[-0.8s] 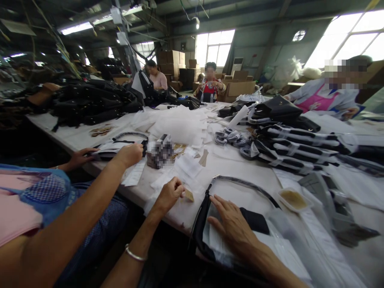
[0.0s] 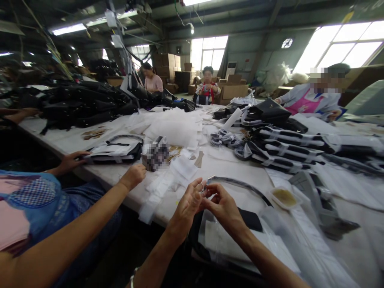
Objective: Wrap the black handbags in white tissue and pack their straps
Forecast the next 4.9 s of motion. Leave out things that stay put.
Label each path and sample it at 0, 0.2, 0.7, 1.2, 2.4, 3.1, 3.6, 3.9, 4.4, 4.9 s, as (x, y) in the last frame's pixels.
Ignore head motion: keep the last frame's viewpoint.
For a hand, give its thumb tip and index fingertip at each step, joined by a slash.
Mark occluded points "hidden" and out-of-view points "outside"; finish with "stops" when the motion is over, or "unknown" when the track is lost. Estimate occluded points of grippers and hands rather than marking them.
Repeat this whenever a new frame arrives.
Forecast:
black handbag with white tissue: (237, 236) (237, 236) (237, 236) (237, 236) (231, 232) (231, 233) stops
brown paper hang tag: (202, 194) (205, 198) (207, 209) hidden (217, 199) (217, 199) (216, 198) (215, 197) (215, 196) (217, 195)
left hand: (198, 191)/(202, 180) (204, 196)/(208, 184) (208, 205)/(208, 214) (195, 188)/(195, 184) (202, 189)/(206, 191) (200, 191)/(203, 191) (200, 191)/(202, 191) (199, 190)/(201, 192) (196, 188)/(197, 189) (197, 188)/(195, 188)
right hand: (200, 199)/(203, 192) (204, 195)/(203, 199) (213, 210)/(215, 221) (241, 192)/(243, 203) (208, 194)/(208, 196) (206, 193)/(206, 195) (207, 193)/(206, 194) (206, 194)/(205, 194) (215, 196)/(207, 193) (215, 191)/(215, 189)

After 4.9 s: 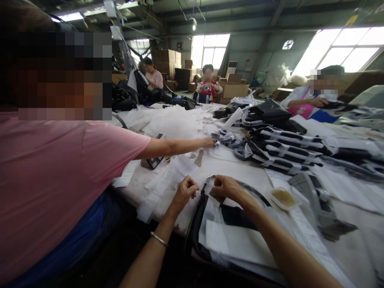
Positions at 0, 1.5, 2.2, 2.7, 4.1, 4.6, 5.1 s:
brown paper hang tag: (217, 194) (206, 186) (208, 185) (209, 183) (196, 187) (189, 181) (192, 197)
left hand: (197, 187)/(195, 187) (195, 179)/(192, 186) (197, 191)/(200, 192) (195, 184)/(195, 187) (198, 182)/(197, 184) (185, 175)/(185, 180) (199, 188)/(196, 193)
right hand: (215, 190)/(215, 189) (204, 181)/(205, 185) (208, 181)/(208, 184) (208, 180)/(209, 182) (199, 180)/(202, 185) (201, 186)/(199, 185) (201, 191)/(200, 193)

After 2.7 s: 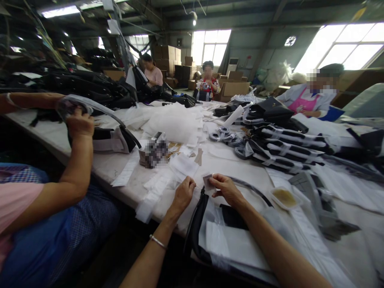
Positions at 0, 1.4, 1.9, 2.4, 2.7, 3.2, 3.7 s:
brown paper hang tag: (209, 182) (196, 186) (189, 180) (192, 197) (182, 193) hidden hidden
left hand: (195, 184)/(195, 187) (198, 182)/(197, 183) (185, 174)/(184, 180) (199, 188)/(196, 193) (184, 176)/(189, 183) (202, 187)/(201, 187) (208, 196)/(210, 194)
right hand: (209, 180)/(210, 182) (199, 180)/(202, 185) (201, 186)/(199, 184) (201, 190)/(200, 193) (204, 187)/(202, 186) unknown

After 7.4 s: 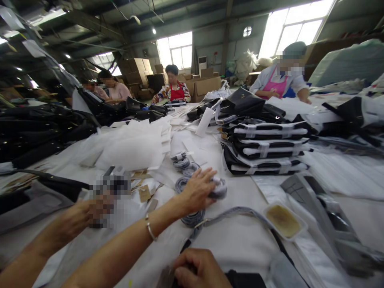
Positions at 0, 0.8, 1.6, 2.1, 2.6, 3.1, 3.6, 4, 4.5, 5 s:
coiled wrapped strap: (192, 214) (186, 184) (207, 257) (209, 252) (208, 257) (208, 254) (209, 251) (208, 248) (207, 248) (196, 276)
coiled wrapped strap: (216, 187) hidden (190, 170) stops
brown cardboard strip: hidden hidden hidden hidden hidden hidden hidden (154, 187) (148, 207) (186, 234)
left hand: (211, 195)/(212, 185) (193, 194)/(190, 186) (195, 230)/(200, 216) (193, 231)/(201, 225) (199, 233)/(195, 226) (153, 201)/(151, 198) (162, 191)/(159, 185) (158, 189)/(155, 184) (149, 188)/(148, 188) (183, 213)/(182, 207)

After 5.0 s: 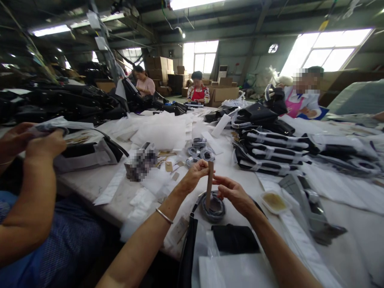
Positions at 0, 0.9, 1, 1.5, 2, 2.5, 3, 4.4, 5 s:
brown cardboard strip: (209, 184) (218, 203) (225, 206) (228, 208) (226, 211) (223, 214) (222, 214) (225, 211) (215, 189)
left hand: (213, 168)/(208, 169) (209, 200)/(211, 195) (208, 199)/(211, 194) (211, 205)/(211, 198) (207, 198)/(208, 194) (208, 196)/(208, 194) (210, 197)/(211, 196) (216, 187)/(211, 198) (214, 190)/(212, 197)
right hand: (217, 186)/(213, 179) (218, 204)/(221, 207) (218, 205)/(220, 208) (221, 203)/(222, 209) (221, 208)/(218, 212) (218, 210)/(217, 214) (222, 209)/(218, 211) (226, 206)/(221, 204) (223, 201)/(217, 201)

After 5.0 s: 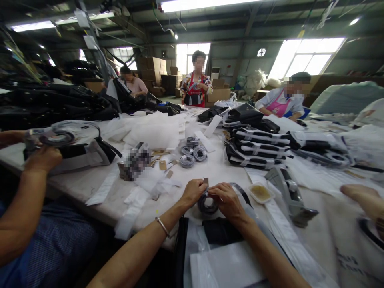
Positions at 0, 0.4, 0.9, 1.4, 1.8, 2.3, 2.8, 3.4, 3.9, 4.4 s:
black handbag with white tissue: (221, 250) (222, 252) (223, 253) (223, 255) (225, 255) (225, 255) (225, 255) (224, 255) (222, 258) (223, 259)
coiled wrapped strap: (208, 204) (209, 208) (211, 213) (211, 213) (212, 214) (211, 213) (211, 212) (210, 212) (203, 213) (201, 211)
brown cardboard strip: (206, 184) (211, 191) (214, 196) (212, 199) (215, 202) (214, 202) hidden hidden hidden hidden
left hand: (206, 186)/(203, 192) (208, 186)/(208, 197) (213, 205)/(210, 197) (212, 208)/(209, 205) (213, 211)/(211, 208) (212, 210)/(209, 207) (214, 208)/(209, 206) (214, 209)/(210, 205) (208, 202)/(206, 198) (208, 199)/(205, 197)
right hand: (214, 195)/(208, 195) (212, 195)/(215, 199) (214, 202)/(216, 203) (214, 200)/(212, 202) (215, 204)/(214, 203) (213, 203)/(213, 204) (216, 202)/(210, 202) (216, 200)/(210, 202) (212, 212)/(203, 198) (207, 219)/(204, 194)

